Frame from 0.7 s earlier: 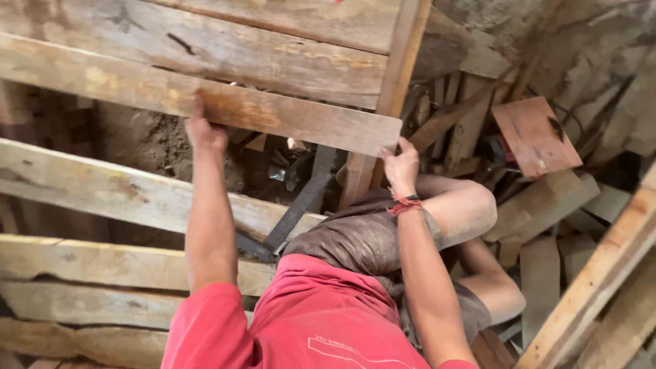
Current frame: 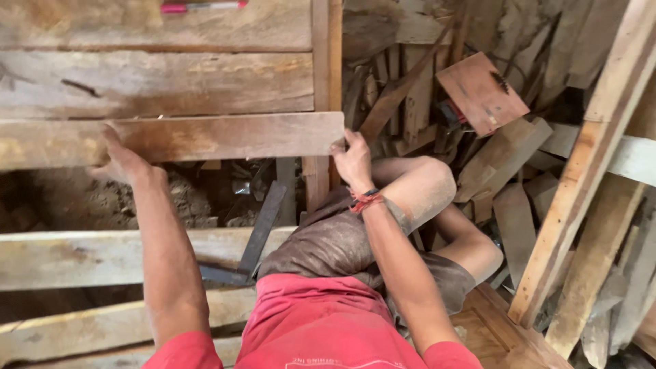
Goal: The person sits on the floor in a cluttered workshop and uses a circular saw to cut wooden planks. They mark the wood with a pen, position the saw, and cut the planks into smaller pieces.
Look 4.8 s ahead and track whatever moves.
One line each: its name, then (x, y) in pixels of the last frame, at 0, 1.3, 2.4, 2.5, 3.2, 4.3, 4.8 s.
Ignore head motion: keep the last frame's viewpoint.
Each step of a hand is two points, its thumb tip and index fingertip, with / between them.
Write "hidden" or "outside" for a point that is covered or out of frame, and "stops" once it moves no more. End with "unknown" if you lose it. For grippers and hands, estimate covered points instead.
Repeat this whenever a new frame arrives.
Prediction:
long narrow wooden plank: (169, 139) (220, 142) (220, 142) (220, 142) (216, 147) (217, 150) (222, 142)
pink marker pen: (203, 6) (337, 198) (307, 216) (309, 211) (345, 145) (351, 145) (347, 161)
left hand: (105, 126)/(102, 145) (320, 209)/(314, 204) (322, 218)/(319, 193) (328, 214)/(321, 178) (257, 156)/(265, 122) (257, 176)/(269, 121) (261, 170)/(271, 114)
right hand: (333, 146)/(342, 130) (332, 192)/(330, 192) (332, 220)/(334, 201) (334, 211)/(337, 200) (334, 129)/(332, 126) (331, 134)/(329, 132) (329, 157)/(327, 153)

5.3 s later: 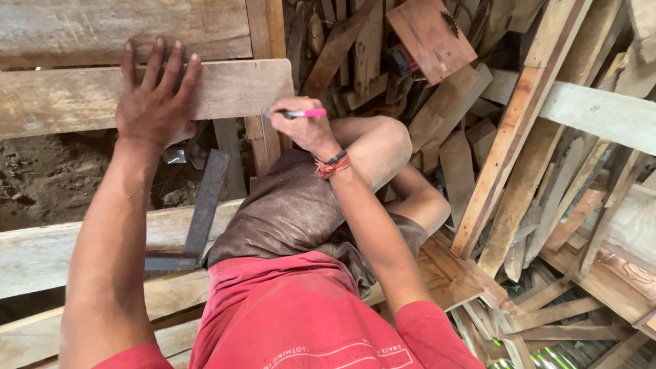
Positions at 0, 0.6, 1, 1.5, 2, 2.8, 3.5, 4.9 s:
long narrow wooden plank: (128, 97) outside outside outside outside outside outside (136, 50)
pink marker pen: (295, 113) (304, 73) (296, 76) (375, 66) (372, 53) (221, 127) (124, 175) hidden
left hand: (198, 130)/(199, 57) (164, 114)/(174, 55) (80, 80)/(67, 25) (140, 14)/outside (153, 17)/outside (327, 228)/(328, 204) (151, 189)/(156, 185) (140, 73)/(128, 6)
right hand: (274, 112)/(269, 111) (280, 75)/(286, 70) (274, 74)/(281, 72) (372, 41)/(376, 34) (344, 90)/(346, 72) outside (229, 258)/(226, 237) (459, 79)/(437, 73)

